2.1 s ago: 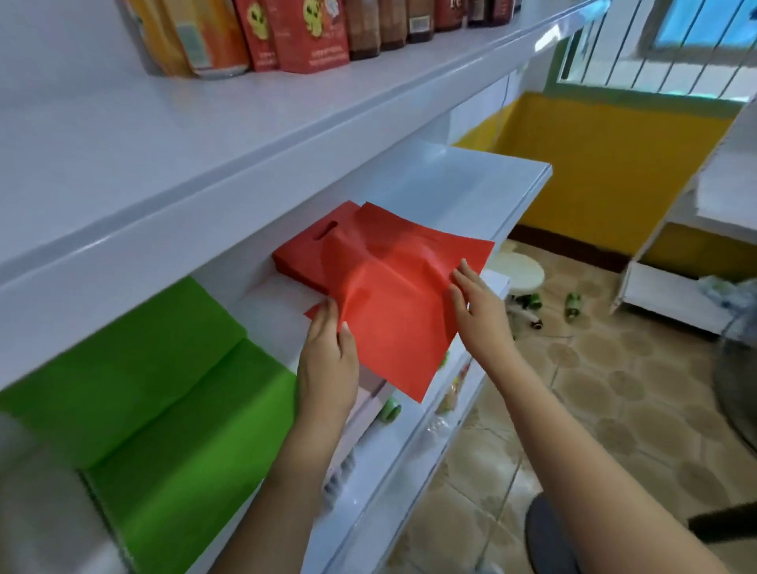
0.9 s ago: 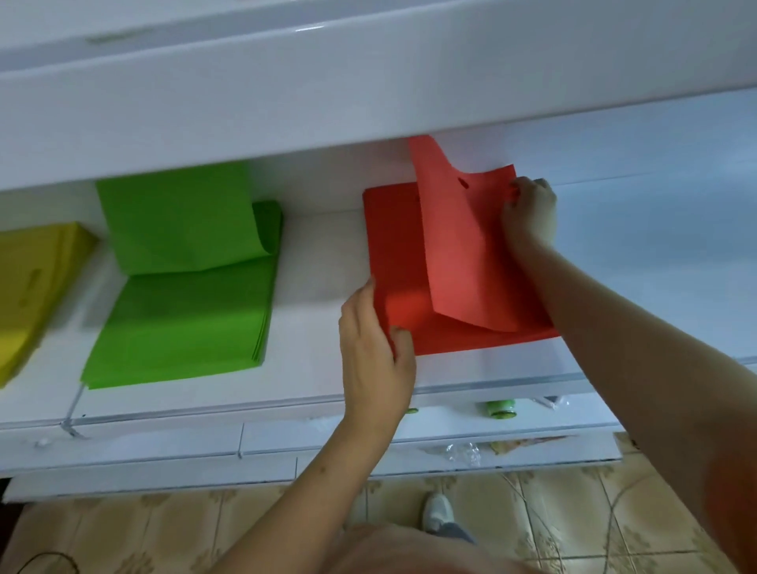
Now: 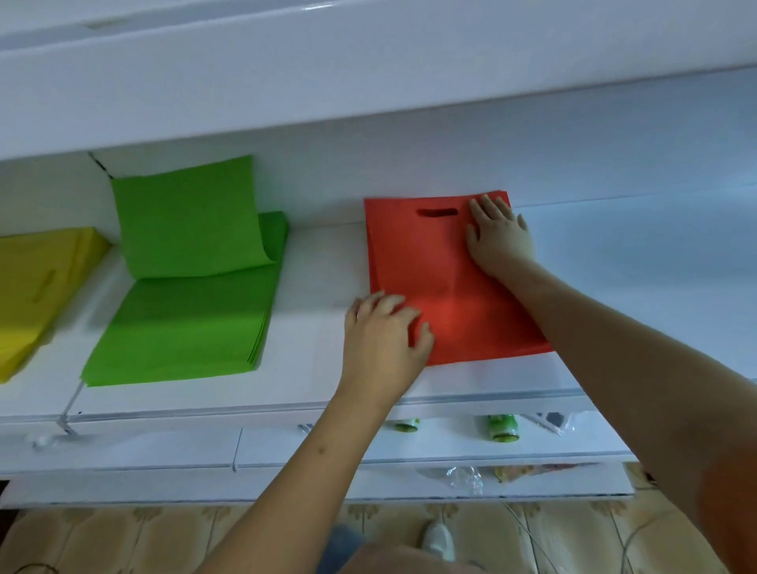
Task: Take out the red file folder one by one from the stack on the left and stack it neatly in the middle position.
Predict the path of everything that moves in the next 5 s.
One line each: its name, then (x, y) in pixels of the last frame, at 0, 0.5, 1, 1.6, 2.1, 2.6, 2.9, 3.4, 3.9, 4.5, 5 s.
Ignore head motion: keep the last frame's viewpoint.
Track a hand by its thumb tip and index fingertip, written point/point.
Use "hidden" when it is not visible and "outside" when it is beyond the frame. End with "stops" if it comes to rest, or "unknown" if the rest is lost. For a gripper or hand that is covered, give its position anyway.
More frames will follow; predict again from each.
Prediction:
red flat bag with cut-out handle: (452, 278) (457, 258) stops
left hand: (425, 322)/(416, 315) (454, 348)/(417, 296) (456, 355)/(417, 300) (266, 330)/(241, 289) outside outside outside outside outside outside outside
right hand: (472, 227)/(476, 200) (458, 219)/(487, 190) (439, 236)/(470, 202) (249, 208)/(277, 166) outside outside outside outside outside outside outside

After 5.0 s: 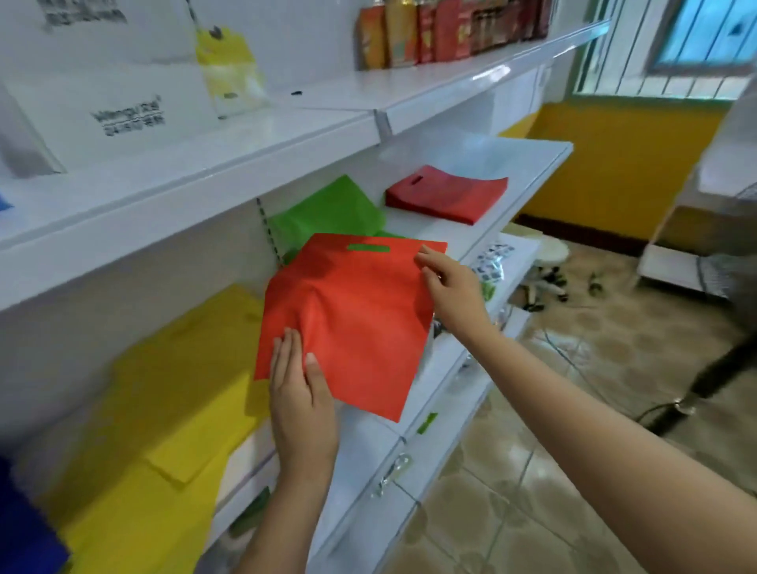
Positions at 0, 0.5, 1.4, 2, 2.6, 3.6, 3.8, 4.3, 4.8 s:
red flat bag with cut-out handle: (352, 322) (453, 224) (464, 183) (449, 190) stops
left hand: (307, 353)/(294, 329) (427, 226)/(416, 217) (479, 201)/(463, 199) (492, 197)/(462, 198) (483, 200)/(460, 200) (330, 366)/(285, 381) (267, 497)/(214, 518) outside unknown
right hand: (427, 273)/(416, 259) (514, 207)/(522, 185) (465, 152)/(459, 154) (435, 168)/(437, 162) (436, 182)/(431, 170) (213, 324)/(186, 297) (104, 435)/(67, 401) outside outside

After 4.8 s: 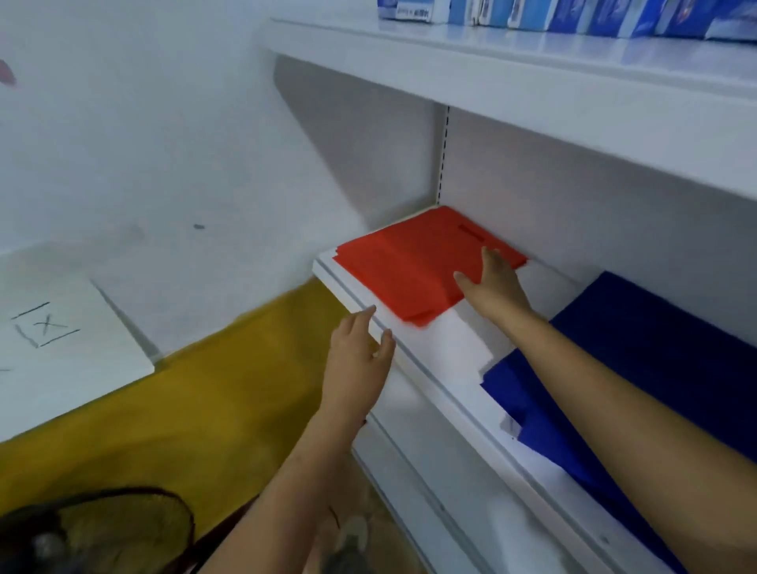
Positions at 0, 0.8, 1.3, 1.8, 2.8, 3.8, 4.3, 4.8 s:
red flat bag with cut-out handle: (423, 262) (416, 259) (594, 296) hidden hidden hidden hidden hidden
left hand: (388, 328)/(374, 303) (367, 257)/(369, 248) (509, 281)/(523, 255) outside unknown
right hand: (455, 271)/(488, 246) (459, 262)/(470, 261) (713, 313)/(732, 300) unknown

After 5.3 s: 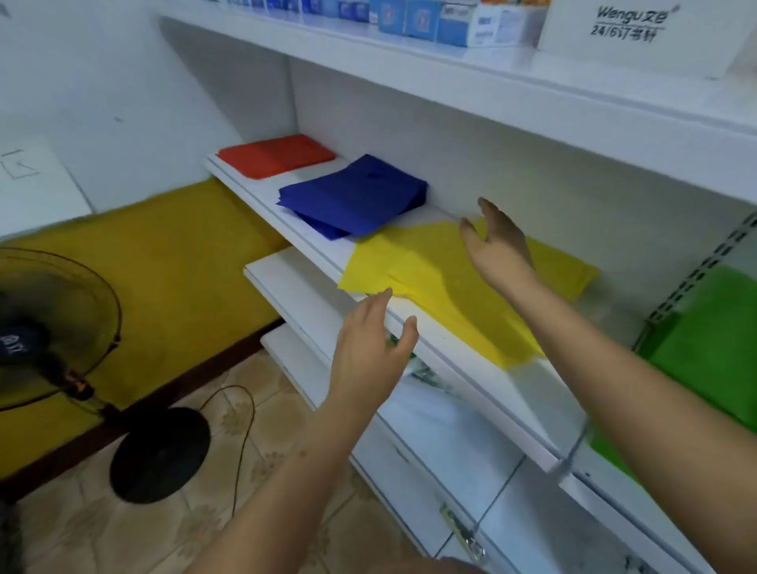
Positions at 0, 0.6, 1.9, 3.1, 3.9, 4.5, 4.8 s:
red flat bag with cut-out handle: (276, 155) (276, 155) (275, 164) (440, 314) outside outside outside
left hand: (412, 316)/(390, 287) (259, 208)/(250, 196) (240, 154)/(247, 155) (394, 259)/(417, 273) outside outside outside
right hand: (464, 220)/(483, 199) (306, 151)/(322, 146) (293, 159)/(300, 158) (481, 398)/(512, 382) outside outside outside

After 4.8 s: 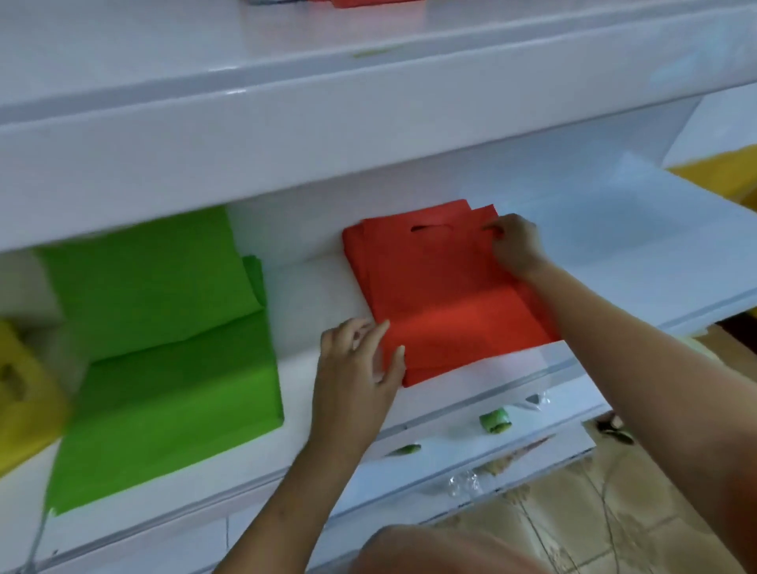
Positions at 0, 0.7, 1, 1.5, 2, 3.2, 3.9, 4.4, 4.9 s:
red flat bag with cut-out handle: (452, 291) (417, 276) stops
left hand: (399, 344)/(385, 318) (413, 349)/(369, 305) (126, 411)/(97, 369) outside outside outside outside outside outside
right hand: (487, 237)/(480, 233) (408, 222)/(419, 192) (110, 261)/(119, 224) outside outside outside outside outside unknown

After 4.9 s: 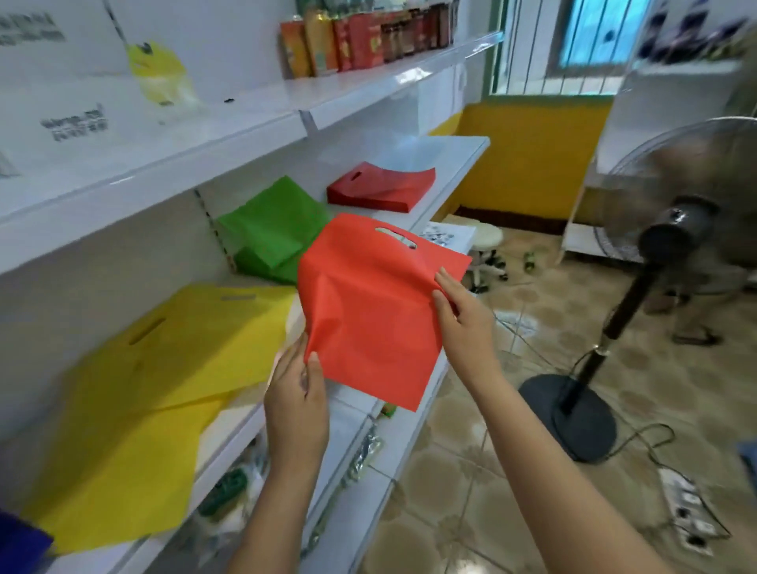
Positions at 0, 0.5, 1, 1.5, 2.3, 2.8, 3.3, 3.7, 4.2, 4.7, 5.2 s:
red flat bag with cut-out handle: (374, 308) (443, 229) (423, 195) (383, 193) (375, 215) (371, 216) (368, 208) (368, 208) hidden hidden hidden
left hand: (312, 350)/(312, 329) (405, 230)/(401, 228) (401, 185)/(395, 186) (400, 173)/(385, 175) (405, 191)/(387, 192) (418, 184)/(391, 188) (400, 179)/(376, 180) (348, 228)/(313, 240) (254, 427)/(197, 476) outside unknown
right hand: (435, 293)/(434, 274) (484, 209)/(484, 200) (458, 167)/(458, 162) (405, 151)/(406, 142) (386, 172)/(385, 167) (378, 175)/(379, 167) (349, 158)/(344, 146) (270, 208)/(253, 196) (97, 417)/(60, 405) outside outside

